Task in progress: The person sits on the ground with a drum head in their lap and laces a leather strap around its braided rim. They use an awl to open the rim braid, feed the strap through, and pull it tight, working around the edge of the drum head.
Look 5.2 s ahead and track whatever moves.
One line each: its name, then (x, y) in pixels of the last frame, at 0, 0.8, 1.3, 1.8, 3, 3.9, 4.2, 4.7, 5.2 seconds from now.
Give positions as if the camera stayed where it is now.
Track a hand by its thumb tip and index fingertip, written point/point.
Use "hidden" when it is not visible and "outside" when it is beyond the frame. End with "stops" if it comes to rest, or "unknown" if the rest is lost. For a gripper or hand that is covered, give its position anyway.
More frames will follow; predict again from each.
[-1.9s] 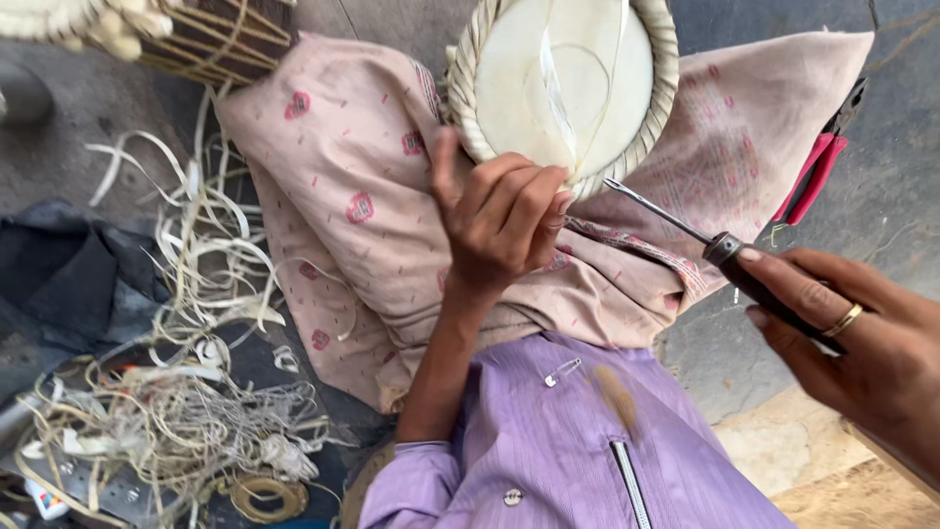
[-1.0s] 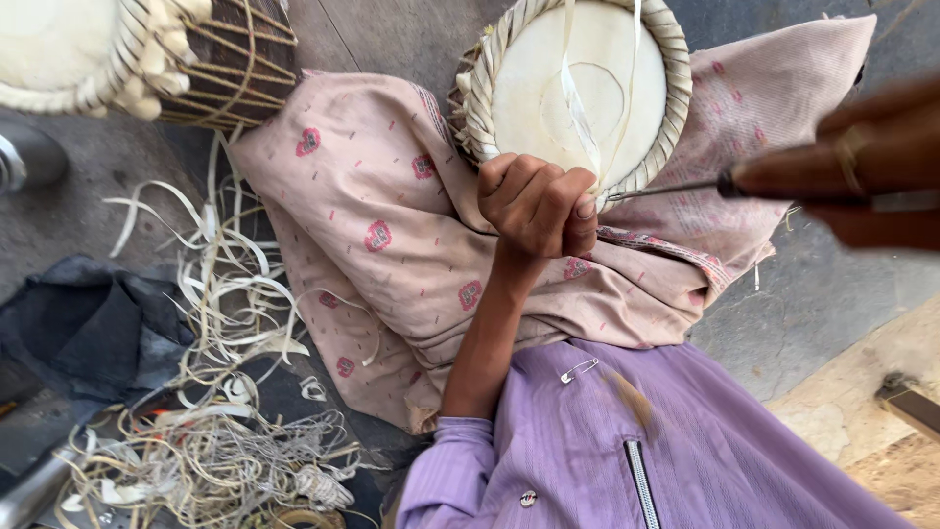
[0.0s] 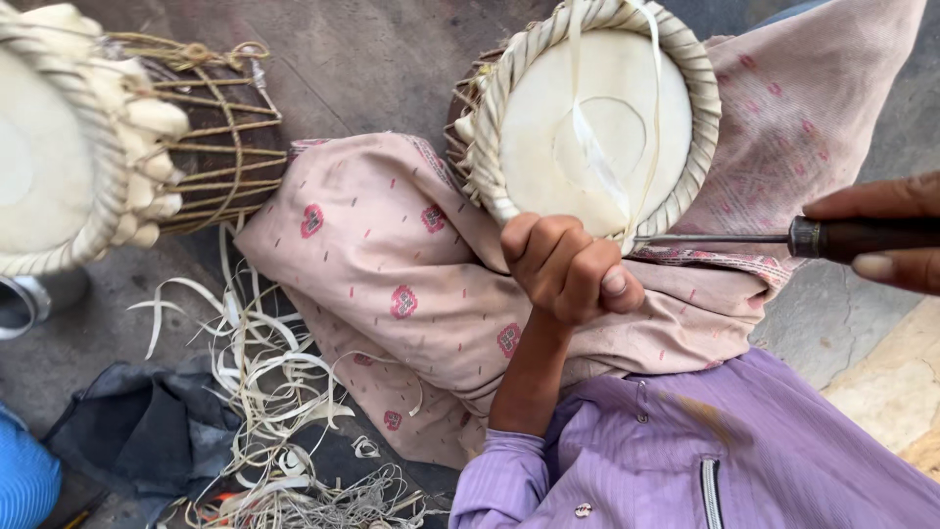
small drum with cream head and braided rim: (593, 126) (585, 140) (592, 159) (560, 172) (574, 155) (553, 126) (511, 108) stops
awl with dark wooden handle: (808, 238) (771, 309) (729, 331) (687, 353) (630, 391) (616, 307) (614, 288) (612, 272) (608, 275)
long cream leather lacing strap: (654, 118) (654, 118) (654, 118) (654, 118) (654, 118) (654, 118) (600, 95) (370, 218) (253, 317)
left hand: (615, 258)/(606, 254) (593, 281)/(587, 279) (596, 297)/(588, 295) (544, 295)/(534, 294) (563, 289)/(546, 290) (551, 245)/(541, 245) (584, 172)/(557, 165) outside outside
right hand: (798, 246)/(763, 189) (750, 360)/(724, 307) (737, 369)/(716, 323) (732, 398)/(702, 338) (677, 413)/(648, 375) (625, 338)/(639, 302) (655, 315)/(624, 279) (627, 317)/(645, 265) (632, 311)/(634, 276)

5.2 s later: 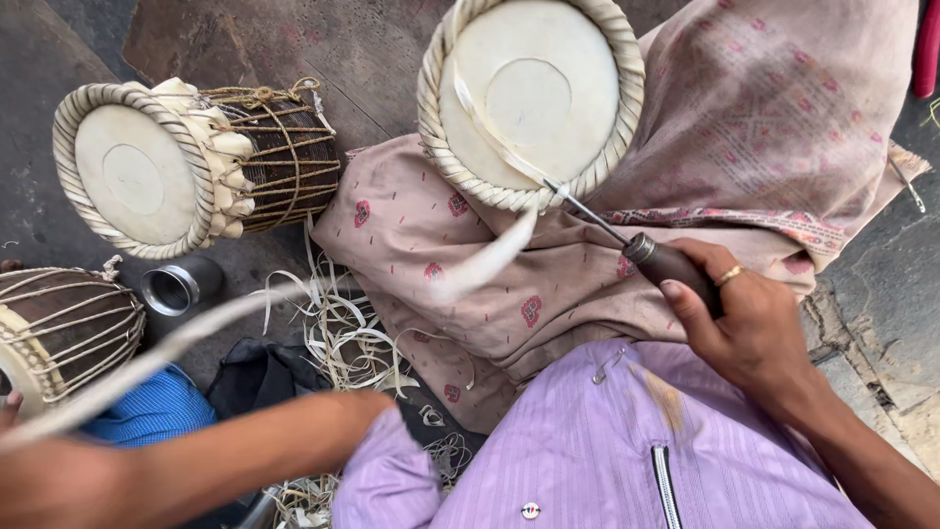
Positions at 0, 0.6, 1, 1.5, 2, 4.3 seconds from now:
small drum with cream head and braided rim: (530, 91) (537, 101) (544, 85) (543, 86) (541, 87) (524, 71)
awl with dark wooden handle: (642, 250) (626, 272) (625, 256) (622, 256) (621, 258) hidden
long cream leather lacing strap: (301, 291) (547, 307) (551, 306) (559, 309) (573, 308) (554, 242)
left hand: (48, 345)/(24, 322) (516, 217)/(520, 196) (517, 210)/(518, 182) (522, 217)/(503, 173) (520, 206)/(515, 163) unknown
right hand: (667, 286)/(671, 250) (644, 310)/(646, 266) (638, 295)/(642, 254) (633, 297)/(640, 253) (632, 298)/(640, 254) (790, 148)/(808, 119)

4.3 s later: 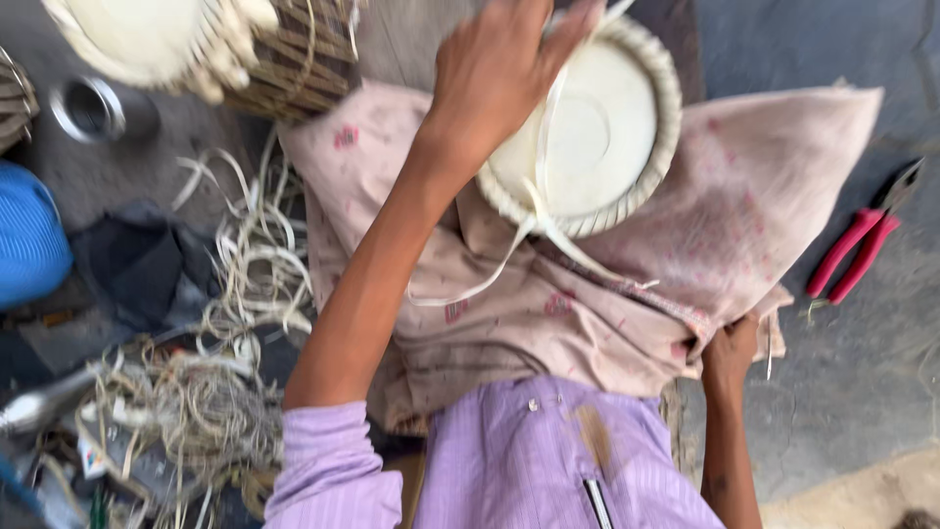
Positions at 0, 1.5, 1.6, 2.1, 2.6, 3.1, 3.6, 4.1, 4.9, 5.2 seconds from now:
small drum with cream head and braided rim: (579, 123) (579, 123) (579, 123) (579, 123) (579, 123) (600, 130) (579, 125) stops
long cream leather lacing strap: (507, 262) (498, 126) (481, 135) (465, 235) (509, 162) (634, 266) (670, 261) (614, 257) (600, 243) (594, 245)
right hand: (715, 281)/(737, 266) (592, 246)/(590, 268) (592, 245)/(591, 267) (591, 243)/(589, 263) (602, 250)/(598, 273) (689, 374)/(692, 388) (708, 348)/(730, 323) (612, 281)/(594, 286) (603, 259)/(605, 251) (596, 266)/(595, 257)

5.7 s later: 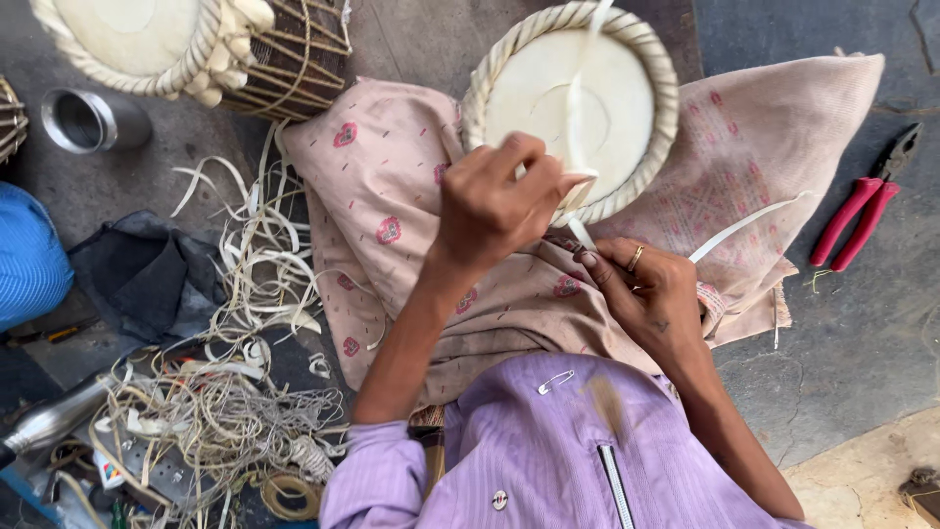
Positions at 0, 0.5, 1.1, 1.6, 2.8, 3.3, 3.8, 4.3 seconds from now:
long cream leather lacing strap: (582, 234) (585, 235) (596, 242) (602, 227) (595, 228) (580, 227) (572, 234) (568, 238)
left hand: (576, 177)/(556, 171) (555, 163)/(554, 160) (547, 165)/(558, 154) (551, 213)/(555, 197) (585, 224)/(532, 240) (549, 224)/(512, 246) (533, 219)/(519, 215) (534, 213)/(521, 206)
right hand: (588, 257)/(585, 250) (590, 257)/(586, 249) (607, 263)/(605, 260) (609, 237)/(604, 245) (606, 239)/(609, 233) (592, 238)/(593, 233) (588, 244)/(590, 241) (579, 245)/(581, 254)

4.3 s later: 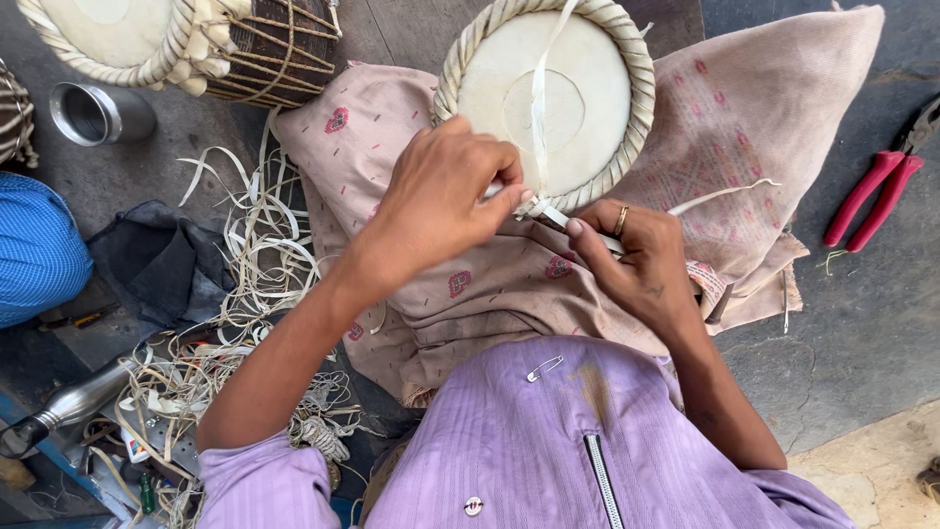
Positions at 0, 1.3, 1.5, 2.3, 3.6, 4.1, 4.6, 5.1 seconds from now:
small drum with cream head and braided rim: (545, 100) (576, 139) (586, 151) (579, 151) (524, 92) (521, 91) (523, 94) (510, 91)
long cream leather lacing strap: (561, 220) (625, 282) (640, 301) (602, 261) (683, 260) (670, 257) (628, 226) (762, 262)
left hand: (525, 194)/(512, 188) (578, 231)/(581, 220) (603, 237)/(584, 208) (576, 242)/(578, 229) (500, 162)/(483, 172) (432, 189)/(469, 175) (520, 175)/(521, 170) (494, 172)/(508, 169)
right hand: (574, 227)/(577, 237) (652, 313)/(664, 319) (670, 338)/(684, 348) (612, 265)/(613, 283) (775, 321)/(771, 329) (714, 318)/(709, 223) (647, 241)/(637, 248) outside

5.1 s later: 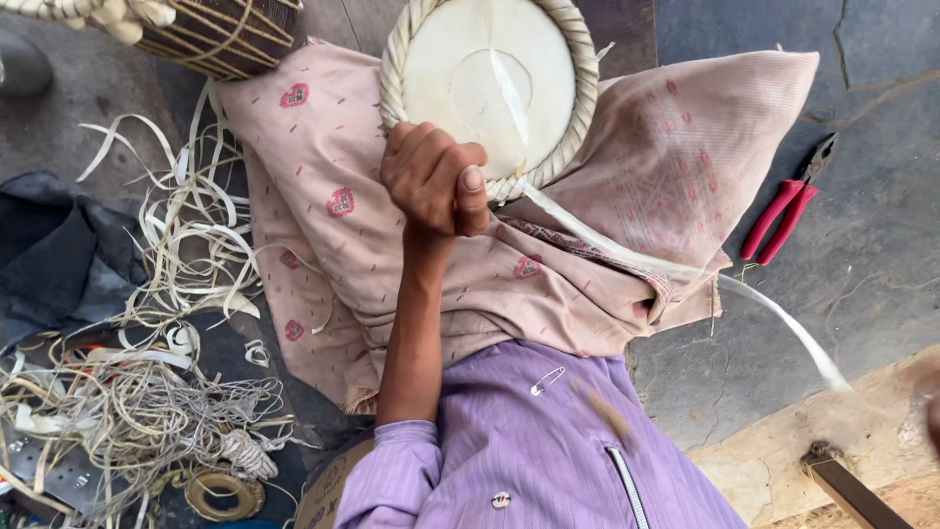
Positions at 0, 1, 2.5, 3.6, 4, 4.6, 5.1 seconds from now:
small drum with cream head and braided rim: (489, 85) (491, 86) (497, 83) (516, 96) stops
awl with dark wooden handle: hidden hidden (763, 312) (646, 277) (655, 236) (678, 265) (673, 254)
long cream leather lacing strap: (683, 270) (526, 217) (571, 25) (612, 115) (606, 144) (605, 133) (601, 131)
left hand: (469, 165)/(477, 165) (477, 153)/(467, 158) (502, 130)/(490, 130) (534, 195)/(535, 177) (529, 201)/(532, 175) (530, 196)/(535, 173) (529, 192)/(533, 170)
right hand: (851, 417)/(851, 415) (533, 215)/(542, 252) (776, 287)/(743, 290) (675, 345)/(658, 287) (756, 291)/(660, 255) (778, 326)/(678, 286) (741, 319)/(666, 265)

